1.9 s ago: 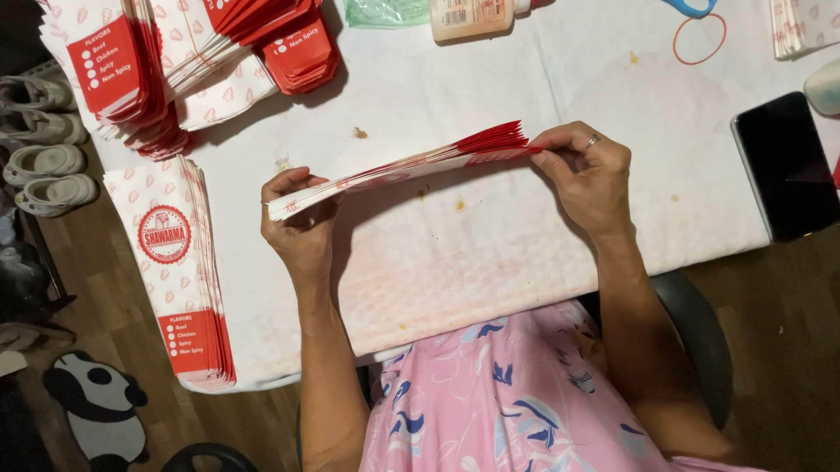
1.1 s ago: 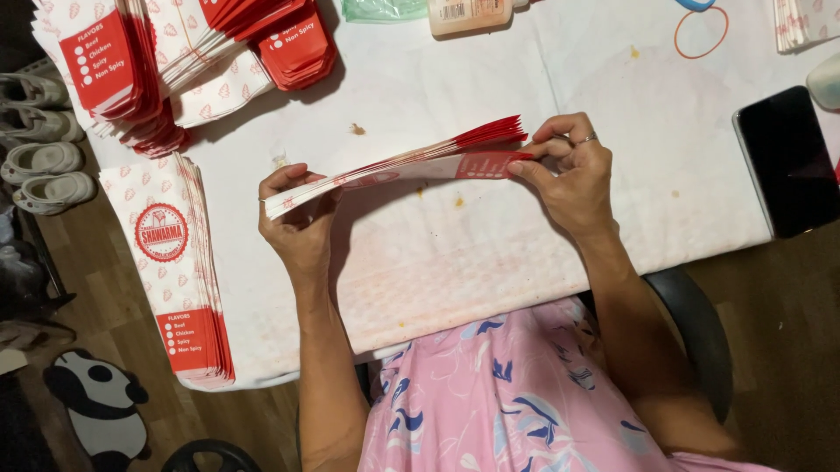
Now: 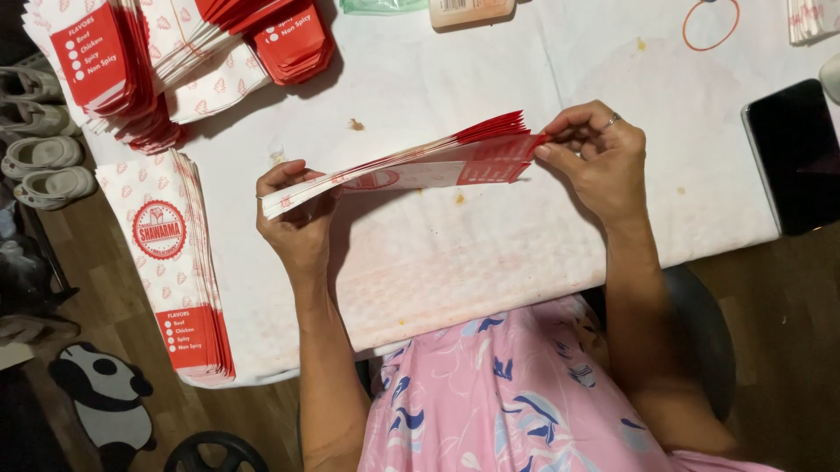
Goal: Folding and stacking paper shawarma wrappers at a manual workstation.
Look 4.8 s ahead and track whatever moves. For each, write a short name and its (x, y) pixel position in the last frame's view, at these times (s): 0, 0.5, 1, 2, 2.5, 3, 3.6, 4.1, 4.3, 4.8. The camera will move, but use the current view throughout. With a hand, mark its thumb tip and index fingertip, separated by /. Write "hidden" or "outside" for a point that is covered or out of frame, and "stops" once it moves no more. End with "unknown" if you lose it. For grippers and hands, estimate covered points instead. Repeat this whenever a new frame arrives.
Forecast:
bunch of red and white shawarma wrappers: (398, 160) (398, 158) (401, 165) (399, 162) (402, 172) (395, 216) (466, 278) (547, 322) (507, 284) (442, 280)
left hand: (344, 182)/(300, 166) (341, 185)/(301, 166) (342, 182)/(299, 166) (342, 184)/(302, 165) (342, 187)/(303, 180) (571, 271)/(557, 204) (629, 297)/(594, 296) (541, 280)/(532, 285) (527, 279)/(521, 280) (494, 244)/(486, 260)
right hand: (536, 148)/(549, 130) (517, 139)/(526, 93) (509, 154)/(512, 109) (526, 176)/(525, 93) (518, 163)/(534, 117) (545, 249)/(619, 164) (606, 275)/(600, 237) (562, 300)/(597, 216) (544, 273)/(551, 251) (648, 221)/(624, 195)

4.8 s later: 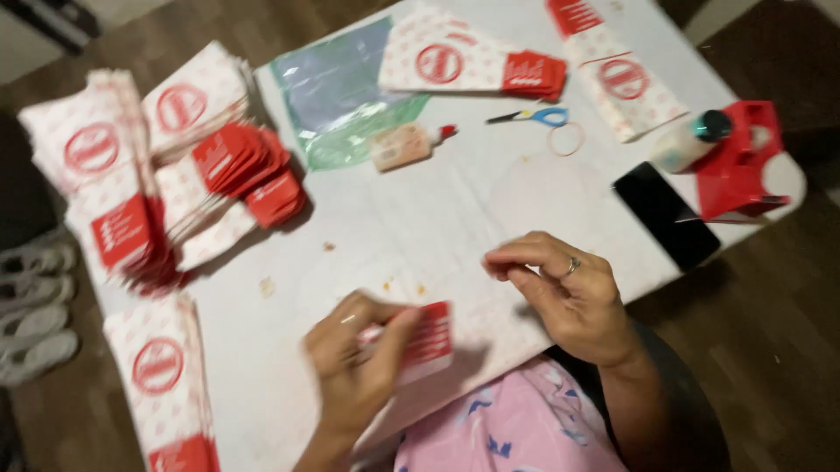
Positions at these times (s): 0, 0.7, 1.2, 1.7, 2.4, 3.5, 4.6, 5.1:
bunch of red and white shawarma wrappers: (381, 341) (396, 321) (430, 322) (437, 325) (433, 315) (415, 286) (422, 287) (431, 317)
left hand: (414, 307)/(411, 320) (452, 306)/(452, 296) (448, 305)/(456, 311) (453, 309)/(451, 315) (420, 307)/(423, 311) (375, 303)/(349, 282) unknown
right hand: (511, 272)/(491, 258) (464, 295)/(468, 279) (468, 303)/(473, 299) (466, 315)/(470, 307) (522, 276)/(527, 285) (491, 270)/(489, 245) (501, 261)/(503, 249) (521, 298)/(525, 280)

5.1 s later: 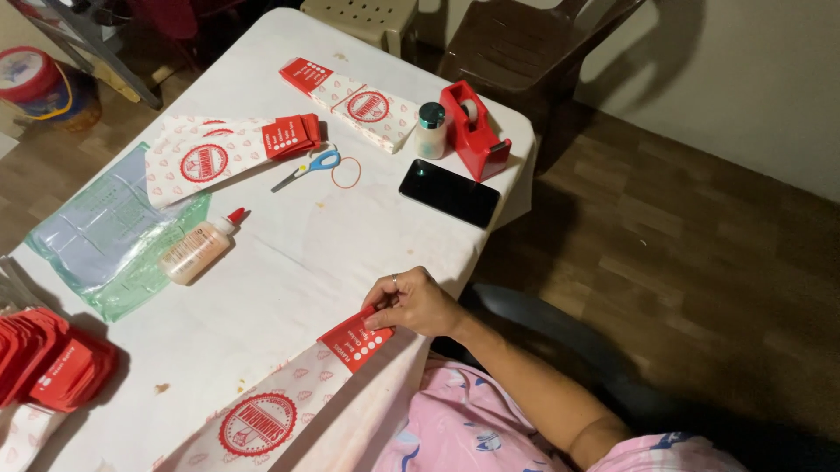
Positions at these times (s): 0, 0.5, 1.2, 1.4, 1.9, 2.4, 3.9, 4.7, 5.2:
bunch of red and white shawarma wrappers: (289, 396) outside outside outside (300, 432) (260, 401) outside outside outside
right hand: (367, 327)/(363, 309) (391, 450)/(395, 436) (390, 434)/(395, 432) (382, 443)/(354, 429) (334, 350)/(320, 344) (323, 343)/(305, 319) (321, 243)/(322, 241) (284, 390)/(278, 390) outside/(275, 469)

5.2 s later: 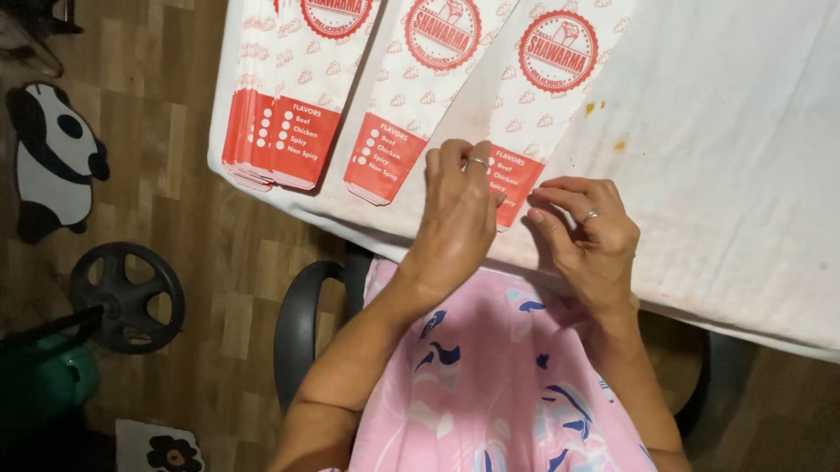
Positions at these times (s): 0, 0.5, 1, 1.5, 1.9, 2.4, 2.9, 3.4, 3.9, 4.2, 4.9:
red and white shawarma wrapper: (542, 94) (569, 105) (562, 112) (566, 137) (565, 138) (564, 127) (575, 125) (828, 199) outside outside outside
red and white shawarma wrapper: (423, 72) (423, 72) (423, 72) (423, 72) (423, 72) (423, 72) (423, 72) (424, 64) (411, 69) (536, 104) (660, 172)
left hand: (498, 200)/(485, 149) (522, 238)/(522, 211) (524, 242)/(521, 234) (532, 260)/(522, 255) (533, 249)/(522, 252) (502, 245)/(518, 247) (521, 241)/(544, 215) (424, 115)/(378, 74) (417, 120)/(387, 81) (520, 162)/(495, 112) (610, 204)/(604, 169)
right hand: (532, 206)/(540, 193) (534, 244)/(543, 211) (538, 241)/(546, 241) (547, 255)/(551, 259) (546, 249)/(556, 254) (579, 246)/(569, 238) (568, 206)/(579, 202) (827, 270)/(839, 276) outside (724, 244)/(733, 245) (715, 248)/(729, 252)

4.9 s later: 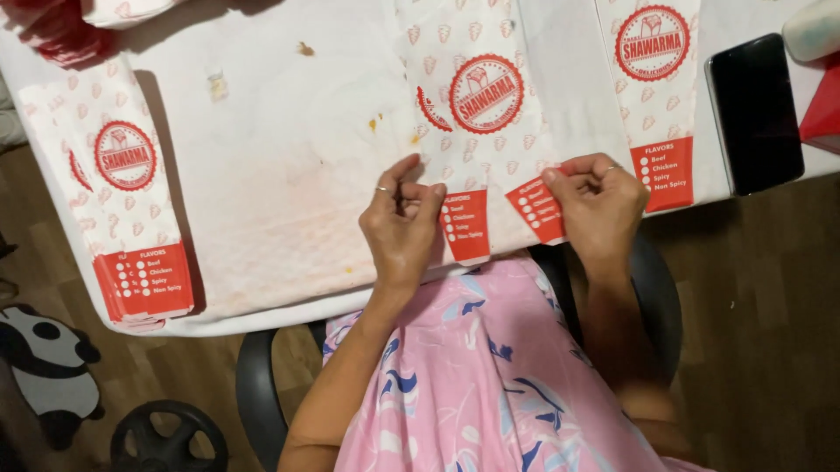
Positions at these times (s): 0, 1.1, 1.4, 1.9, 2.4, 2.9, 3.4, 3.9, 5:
red and white shawarma wrapper: (488, 149) (539, 111) stops
red and white shawarma wrapper: (478, 135) (453, 128) (458, 129) stops
left hand: (436, 188)/(414, 163) (457, 180)/(430, 166) (564, 235)/(561, 222) (572, 230)/(559, 227) (566, 223)/(553, 229) (563, 225)/(548, 232) (562, 223)/(546, 234) (549, 228)/(549, 230) (479, 209)/(438, 156)
right hand: (549, 175)/(562, 173) (588, 177)/(601, 177) (577, 230)/(580, 218) (582, 219)/(584, 219) (579, 220)/(584, 216) (582, 219)/(581, 217) (584, 209)/(595, 209) (605, 199)/(597, 193) (545, 210)/(580, 172)

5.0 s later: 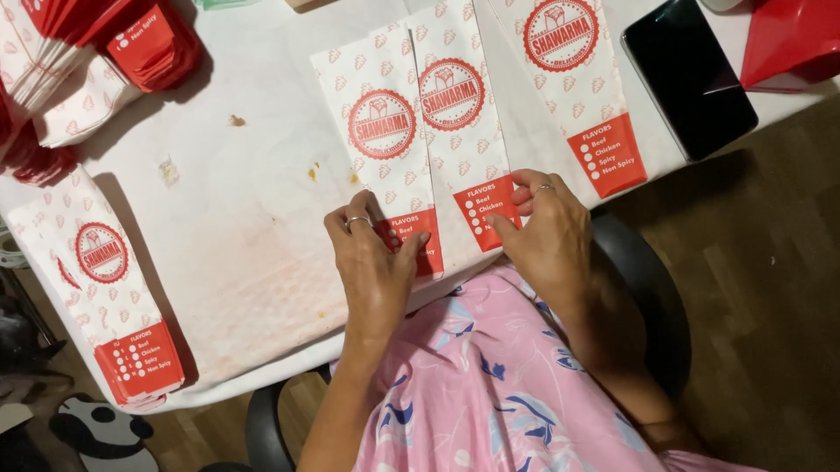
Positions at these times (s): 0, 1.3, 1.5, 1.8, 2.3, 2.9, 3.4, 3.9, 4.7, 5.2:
red and white shawarma wrapper: (463, 130) (470, 134) (469, 135) (470, 133) (479, 133) (487, 136) (528, 107) stops
red and white shawarma wrapper: (392, 160) (433, 154) (433, 156) (435, 151) (451, 145) (459, 140) (482, 128) (485, 120) (474, 128) (474, 127)
left hand: (424, 235)/(369, 194) (460, 218)/(443, 188) (456, 219)/(441, 189) (457, 218)/(443, 186) (469, 213)/(456, 181) (472, 212)/(460, 176) (496, 206)/(480, 166) (521, 244)/(514, 228) (514, 238)/(507, 237) (507, 231)/(500, 235)
right hand: (493, 220)/(517, 176) (500, 182)/(516, 158) (492, 184)/(508, 155) (486, 178)/(494, 166) (498, 178)/(510, 154) (510, 165)/(511, 152) (565, 142)/(574, 136) (519, 236)/(519, 226) (531, 225)/(524, 228) (515, 222)/(521, 217)

